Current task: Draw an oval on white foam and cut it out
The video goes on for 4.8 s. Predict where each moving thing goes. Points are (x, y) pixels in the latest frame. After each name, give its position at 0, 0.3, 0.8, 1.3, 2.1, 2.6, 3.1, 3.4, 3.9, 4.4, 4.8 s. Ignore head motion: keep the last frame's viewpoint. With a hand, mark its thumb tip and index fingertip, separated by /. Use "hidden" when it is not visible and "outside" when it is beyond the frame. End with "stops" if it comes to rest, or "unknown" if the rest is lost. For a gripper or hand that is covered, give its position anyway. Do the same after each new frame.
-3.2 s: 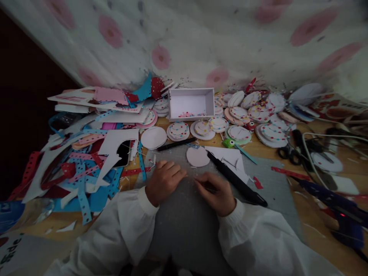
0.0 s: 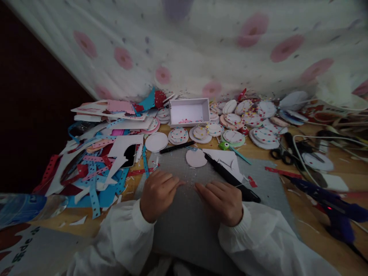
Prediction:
left hand: (183, 181)/(178, 188) (182, 183)/(177, 183) (174, 183)/(177, 181) (170, 183)/(177, 183) (170, 179)/(175, 184) (176, 179)/(178, 178) (182, 177)/(190, 175) (187, 176)/(195, 171) (183, 178)/(187, 171) (189, 180)/(190, 177) (188, 178)/(191, 173)
right hand: (197, 188)/(197, 189) (197, 186)/(198, 186) (200, 187)/(200, 186) (199, 188)/(199, 187) (200, 189)/(198, 188) (199, 185)/(196, 184) (197, 181)/(193, 177) (197, 183)/(192, 181) (199, 180)/(199, 178) (194, 185)/(193, 181) (198, 180)/(201, 183)

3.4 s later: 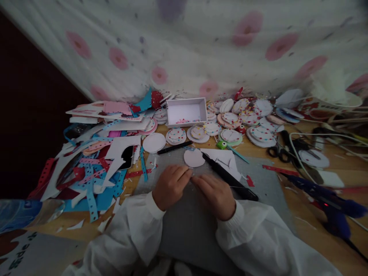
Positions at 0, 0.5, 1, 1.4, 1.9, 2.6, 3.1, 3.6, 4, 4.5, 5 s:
thin clear plastic thread: (192, 178) (193, 177) (189, 179) (193, 180) (193, 182) (193, 187) (192, 188) (194, 186) (193, 181) (193, 180) (192, 178)
left hand: (185, 176)/(192, 171) (181, 179)/(185, 172) (187, 181)/(188, 177) (186, 179)/(189, 173) (188, 179)/(184, 179) (189, 183)/(182, 183) (189, 183)/(179, 184) (189, 180)/(179, 182) (187, 178)/(180, 179) (187, 177)/(182, 178) (183, 176)/(186, 173)
right hand: (195, 183)/(190, 182) (197, 180)/(197, 178) (192, 186)/(191, 182) (196, 180)/(199, 183) (196, 183)/(203, 191) (197, 187)/(204, 198) (197, 188)/(204, 200) (197, 187)/(204, 199) (197, 181)/(201, 188) (203, 183)/(197, 186) (198, 182)/(195, 182)

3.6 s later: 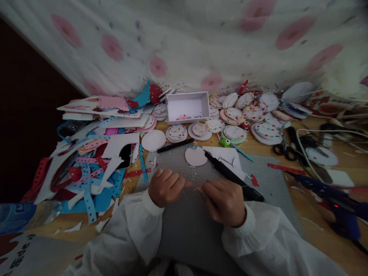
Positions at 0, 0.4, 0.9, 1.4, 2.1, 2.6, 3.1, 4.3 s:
thin clear plastic thread: (197, 188) (196, 182) (195, 181) (195, 179) (195, 185) (196, 189) (195, 188) (194, 186)
left hand: (191, 181)/(181, 183) (189, 179)/(182, 180) (189, 178)/(184, 179) (185, 177)/(189, 174) (185, 181)/(190, 181) (188, 186)/(192, 186) (189, 186)/(194, 185) (192, 185)/(191, 186)
right hand: (201, 189)/(207, 201) (200, 183)/(204, 189) (206, 185)/(200, 187) (201, 183)/(197, 183) (198, 186)/(200, 190) (200, 188)/(201, 195) (199, 189)/(197, 193) (200, 190)/(193, 186)

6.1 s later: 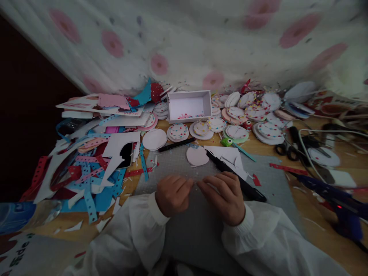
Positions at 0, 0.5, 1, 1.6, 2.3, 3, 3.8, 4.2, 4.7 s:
left hand: (189, 185)/(194, 184) (187, 185)/(193, 183) (186, 185)/(193, 181) (183, 191)/(191, 187) (185, 191)/(194, 189) (186, 182)/(190, 176) (188, 180)/(195, 174) (188, 182)/(193, 181) (183, 185)/(194, 185)
right hand: (204, 186)/(197, 185) (202, 185)/(196, 183) (200, 182)/(197, 181) (197, 191)/(192, 188) (199, 190)/(195, 190) (196, 183)/(194, 186) (203, 175)/(198, 179) (202, 177)/(196, 180) (203, 179)/(197, 183)

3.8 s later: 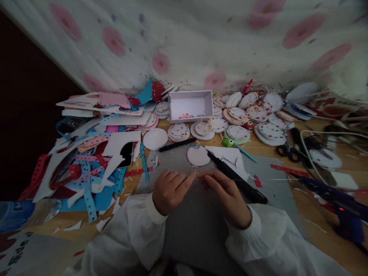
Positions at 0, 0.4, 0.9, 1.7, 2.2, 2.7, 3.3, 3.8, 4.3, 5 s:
thin clear plastic thread: (200, 177) (200, 178) (199, 181) (198, 181) (200, 180) (202, 179) (207, 180) (209, 187) stops
left hand: (189, 181)/(196, 174) (189, 182)/(194, 181) (184, 186)/(195, 186) (188, 183)/(194, 178) (191, 184)/(197, 176) (187, 182)/(193, 178) (185, 179)/(191, 177) (185, 188)/(191, 184) (183, 188)/(192, 187) (191, 187)/(190, 188)
right hand: (205, 176)/(200, 180) (204, 178)/(197, 181) (205, 180)/(198, 183) (198, 181)/(197, 182) (200, 182)/(200, 182) (206, 178)/(202, 180) (213, 173)/(207, 177) (201, 187)/(198, 186) (202, 188)/(199, 189) (201, 186)/(199, 189)

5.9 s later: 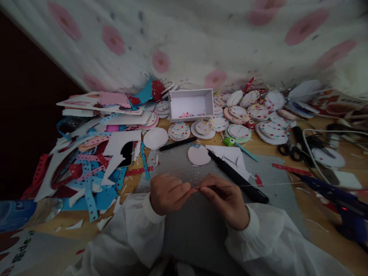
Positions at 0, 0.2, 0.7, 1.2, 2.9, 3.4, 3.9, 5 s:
clear water bottle with blue label: (27, 212) (27, 212) (27, 212) (27, 212) hidden hidden (88, 228) (170, 178)
thin clear plastic thread: (209, 187) (209, 188) (204, 191) (201, 190) (213, 179) (215, 180) (231, 176) (229, 167)
right hand: (201, 187)/(198, 191) (202, 188)/(199, 193) (204, 190)/(198, 192) (205, 191)/(198, 191) (218, 174)/(211, 176) (226, 171)/(215, 176) (262, 167)/(247, 170) (256, 157)/(249, 160)

